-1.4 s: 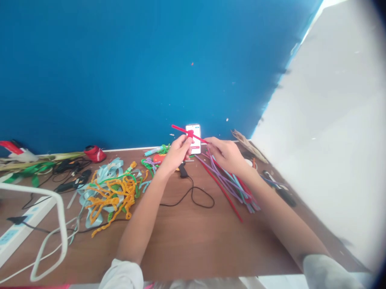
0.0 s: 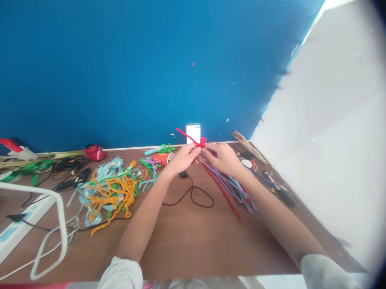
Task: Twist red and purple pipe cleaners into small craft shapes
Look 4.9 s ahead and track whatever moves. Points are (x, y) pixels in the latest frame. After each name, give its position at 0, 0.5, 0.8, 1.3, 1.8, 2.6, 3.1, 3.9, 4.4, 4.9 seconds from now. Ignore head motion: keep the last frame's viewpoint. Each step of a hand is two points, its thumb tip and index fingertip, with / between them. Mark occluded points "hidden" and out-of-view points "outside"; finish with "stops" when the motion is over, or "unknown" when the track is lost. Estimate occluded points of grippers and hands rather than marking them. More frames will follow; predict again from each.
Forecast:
long red pipe cleaner: (198, 144) (199, 145) (198, 145) (193, 144) (191, 141) (197, 144) (196, 143) (200, 144) (202, 151) (201, 145)
coiled red pipe cleaner figure: (203, 143) (203, 145) (203, 144) (190, 136) (203, 142) (203, 142) (200, 139) (201, 150) (199, 151) (200, 139)
left hand: (203, 148)/(206, 150) (203, 147)/(202, 150) (202, 145)/(200, 147) (184, 133)/(187, 141) (200, 141)/(199, 144) (197, 138)/(199, 145) (196, 138)/(197, 142) (199, 144)/(198, 152) (199, 146)/(198, 154) (201, 143)/(197, 142)
right hand: (204, 150)/(205, 157) (201, 154)/(204, 161) (202, 153)/(202, 157) (203, 150)/(207, 159) (203, 151)/(206, 159) (204, 149)/(204, 155) (204, 149)/(209, 157) (202, 154)/(201, 139) (199, 156)/(200, 151) (202, 148)/(212, 156)

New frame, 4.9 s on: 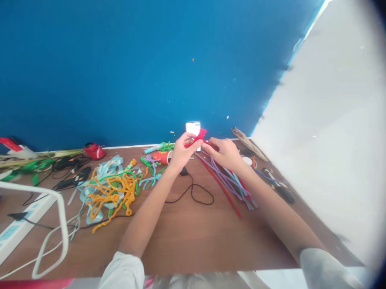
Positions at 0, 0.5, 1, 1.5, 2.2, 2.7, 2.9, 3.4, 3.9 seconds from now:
coiled red pipe cleaner figure: (200, 136) (191, 132) (190, 130) (189, 131) (192, 134) (193, 134) (192, 134) (194, 137) (197, 137)
left hand: (202, 140)/(198, 140) (192, 133)/(191, 135) (191, 132)/(190, 137) (189, 131)/(189, 139) (195, 135)/(194, 139) (195, 135)/(194, 141) (194, 135)/(193, 142) (194, 136)/(195, 141) (196, 137)/(195, 140)
right hand: (202, 145)/(212, 153) (205, 149)/(203, 149) (205, 145)/(203, 143) (208, 144)/(204, 146) (206, 146)/(208, 154) (206, 146)/(208, 153) (203, 147)/(203, 153) stops

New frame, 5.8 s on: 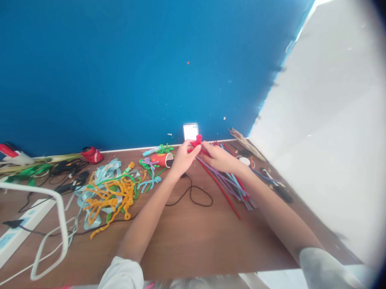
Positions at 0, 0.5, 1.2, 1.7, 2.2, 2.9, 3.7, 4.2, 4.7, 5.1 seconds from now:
long red pipe cleaner: (202, 148) (203, 148) (203, 150) (203, 150) (203, 151) (201, 145) (202, 140) (203, 140) (200, 138) (200, 138)
coiled red pipe cleaner figure: (198, 140) (199, 140) (199, 140) (199, 141) (199, 140) (202, 138) (192, 133) (194, 135) (205, 135) (205, 136)
left hand: (201, 146)/(199, 146) (199, 144)/(199, 145) (199, 143)/(199, 146) (199, 144)/(200, 147) (199, 144)/(200, 149) (195, 138)/(196, 153) (192, 136)/(192, 142) (193, 137)/(193, 153) (204, 143)/(203, 157) (202, 141)/(202, 151)
right hand: (202, 155)/(198, 151) (205, 154)/(200, 153) (200, 154)/(196, 154) (201, 154)/(196, 154) (202, 155)/(196, 155) (205, 144)/(205, 155) (208, 142)/(207, 149) (210, 141)/(208, 146) (209, 142)/(207, 146) (208, 142)/(209, 151)

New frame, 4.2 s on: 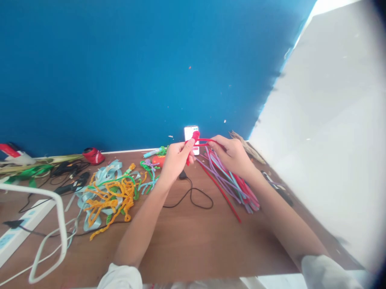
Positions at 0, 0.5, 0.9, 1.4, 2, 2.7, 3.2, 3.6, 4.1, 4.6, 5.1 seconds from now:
long red pipe cleaner: (204, 142) (201, 140) (201, 140) (200, 141) (199, 142) (200, 141) (200, 141) (200, 141) (199, 141) (200, 143) (201, 149)
coiled red pipe cleaner figure: (195, 137) (206, 137) (206, 138) (203, 138) (203, 140) (206, 138) (206, 137) (206, 137) (205, 139) (207, 138) (203, 145)
left hand: (194, 139)/(194, 155) (205, 145)/(203, 159) (203, 143)/(203, 153) (202, 143)/(203, 152) (205, 143)/(201, 157) (203, 145)/(206, 151) (203, 146)/(204, 156) (203, 146)/(203, 155) (203, 147)/(203, 157) (196, 139)/(201, 145) (201, 147)/(204, 154)

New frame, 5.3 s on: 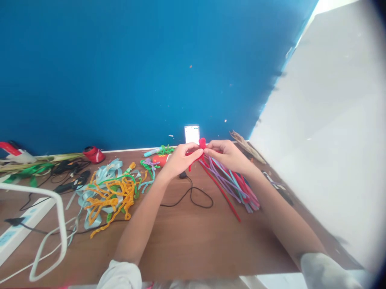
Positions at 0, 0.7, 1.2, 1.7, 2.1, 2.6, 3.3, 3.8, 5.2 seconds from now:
left hand: (203, 150)/(206, 152) (202, 151)/(205, 150) (203, 155)/(204, 156) (203, 155)/(205, 157) (202, 153)/(201, 161) (201, 148)/(201, 154) (202, 152)/(203, 156) (200, 152)/(202, 155) (203, 149)/(201, 152)

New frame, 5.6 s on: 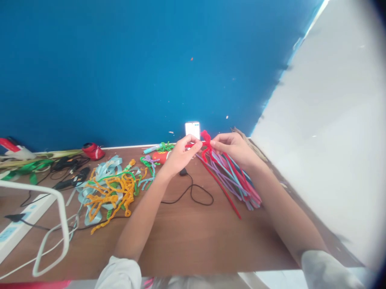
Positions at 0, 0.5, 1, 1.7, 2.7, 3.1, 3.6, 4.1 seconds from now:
left hand: (203, 142)/(200, 147) (201, 139)/(203, 146) (205, 147)/(214, 138) (205, 145)/(203, 144) (205, 140)/(201, 150) (202, 144)/(200, 148) (199, 144)/(195, 151) (202, 143)/(196, 152)
right hand: (212, 142)/(212, 150) (211, 142)/(214, 150) (213, 141)/(217, 148) (210, 141)/(209, 147) (210, 148)/(205, 148) (207, 143)/(206, 151) (203, 147)/(203, 150) (207, 148)/(206, 152)

